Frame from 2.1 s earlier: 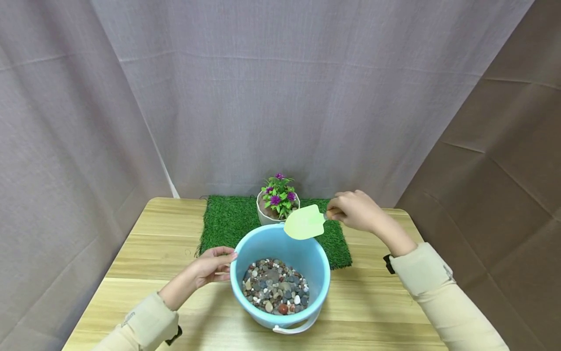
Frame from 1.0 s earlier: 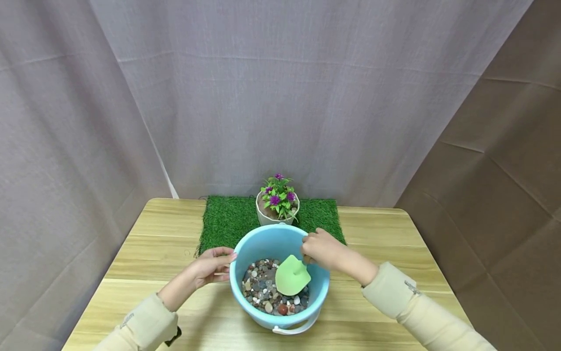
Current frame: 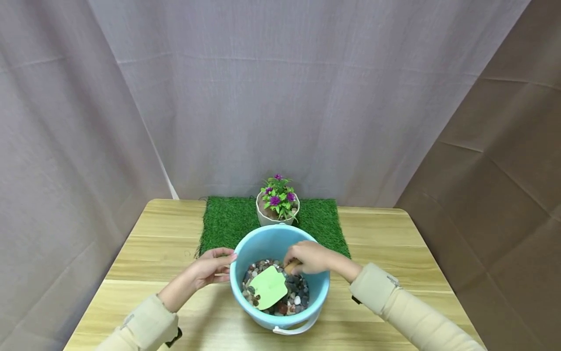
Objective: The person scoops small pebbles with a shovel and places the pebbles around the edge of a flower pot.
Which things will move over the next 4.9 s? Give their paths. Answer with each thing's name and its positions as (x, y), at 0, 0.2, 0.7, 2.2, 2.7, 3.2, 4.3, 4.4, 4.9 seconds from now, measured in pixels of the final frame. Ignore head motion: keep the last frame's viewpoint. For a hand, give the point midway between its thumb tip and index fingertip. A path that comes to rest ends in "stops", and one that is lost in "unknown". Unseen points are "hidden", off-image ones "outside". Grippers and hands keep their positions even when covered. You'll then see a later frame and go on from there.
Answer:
light green shovel with wooden handle: (271, 286) (270, 282) (276, 269) (301, 234) (315, 222) (323, 219) (316, 227) (314, 228) (307, 225)
scoop of small pebbles: (253, 295) (252, 292) (254, 276) (280, 235) (295, 220) (304, 215) (300, 223) (298, 224) (290, 220)
right hand: (297, 270) (298, 268) (304, 256) (332, 230) (344, 222) (351, 219) (342, 230) (340, 231) (332, 228)

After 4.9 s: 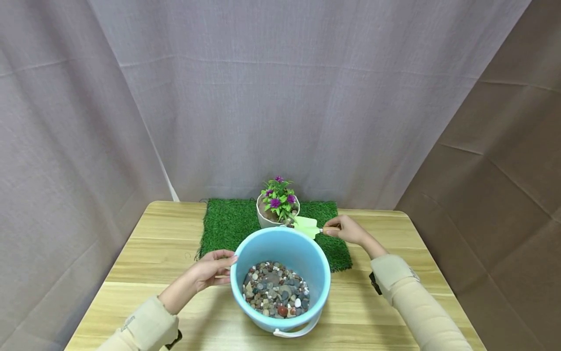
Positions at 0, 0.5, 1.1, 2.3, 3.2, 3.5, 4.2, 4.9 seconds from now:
light green shovel with wooden handle: (308, 227) (301, 221) (300, 215) (317, 208) (294, 264) (292, 276) (280, 287) (271, 288)
right hand: (332, 230) (325, 224) (328, 215) (345, 205) (322, 249) (315, 261) (301, 273) (298, 273)

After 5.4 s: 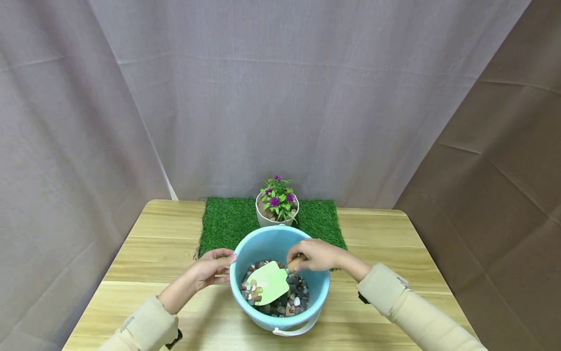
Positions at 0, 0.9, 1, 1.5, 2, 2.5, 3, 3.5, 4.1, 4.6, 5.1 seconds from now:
light green shovel with wooden handle: (272, 281) (278, 264) (281, 262) (290, 249) (296, 244) (296, 241) (296, 239) (298, 233) (300, 226) (303, 216) (312, 209)
scoop of small pebbles: (254, 292) (259, 270) (261, 268) (271, 255) (277, 249) (277, 244) (277, 241) (278, 234) (279, 226) (283, 213) (293, 204)
right hand: (301, 267) (308, 252) (310, 249) (320, 240) (325, 237) (325, 236) (326, 233) (328, 229) (329, 224) (333, 216) (340, 211)

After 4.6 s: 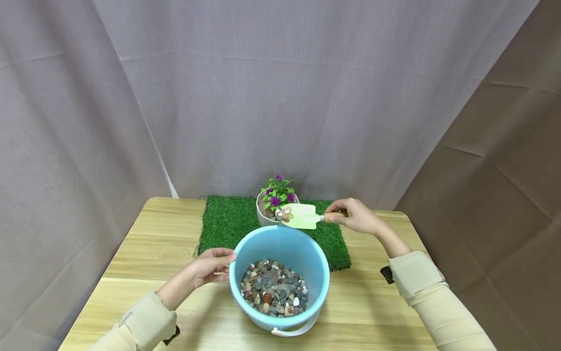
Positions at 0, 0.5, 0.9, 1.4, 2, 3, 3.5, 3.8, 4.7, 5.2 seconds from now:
light green shovel with wooden handle: (303, 216) (313, 209) (320, 212) (324, 216) (315, 228) (308, 229) (308, 226) (303, 224) (286, 218) (288, 217)
scoop of small pebbles: (284, 214) (294, 204) (302, 207) (307, 212) (299, 225) (292, 224) (292, 223) (288, 222) hidden hidden
right hand: (334, 217) (341, 211) (348, 215) (350, 220) (340, 232) (333, 234) (333, 231) (328, 228) (309, 220) (313, 219)

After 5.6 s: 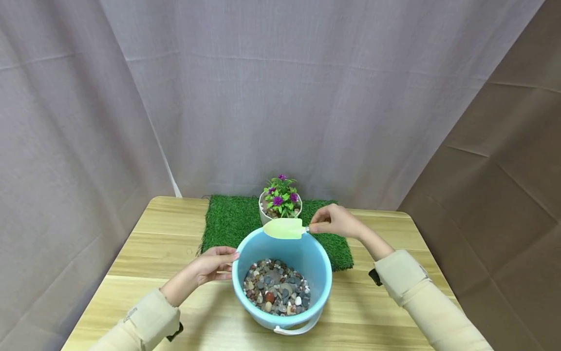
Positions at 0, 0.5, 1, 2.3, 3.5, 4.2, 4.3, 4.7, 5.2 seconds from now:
light green shovel with wooden handle: (288, 228) (287, 244) (281, 274) (274, 284) (271, 278) (277, 259) (278, 257) (287, 244) (302, 227)
scoop of small pebbles: hidden hidden hidden hidden (251, 284) (257, 261) (258, 258) (266, 244) (281, 224)
right hand: (320, 227) (318, 240) (310, 264) (304, 271) (301, 268) (309, 252) (310, 251) (319, 241) (332, 226)

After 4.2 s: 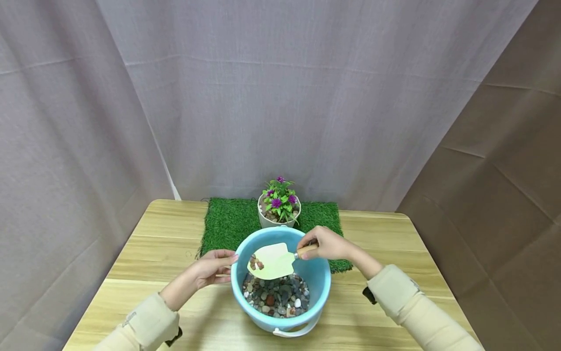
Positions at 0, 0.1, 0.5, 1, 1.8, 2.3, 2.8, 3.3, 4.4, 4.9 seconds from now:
light green shovel with wooden handle: (276, 260) (277, 259) (285, 246) (300, 229) (320, 204) (323, 199) (313, 198) (311, 198) (301, 190) (307, 189)
scoop of small pebbles: (256, 263) (257, 260) (265, 246) (280, 226) (303, 198) (307, 194) (298, 193) (297, 193) hidden hidden
right hand: (307, 254) (308, 252) (317, 242) (330, 228) (348, 208) (348, 204) (337, 201) (334, 202) (324, 192) (332, 192)

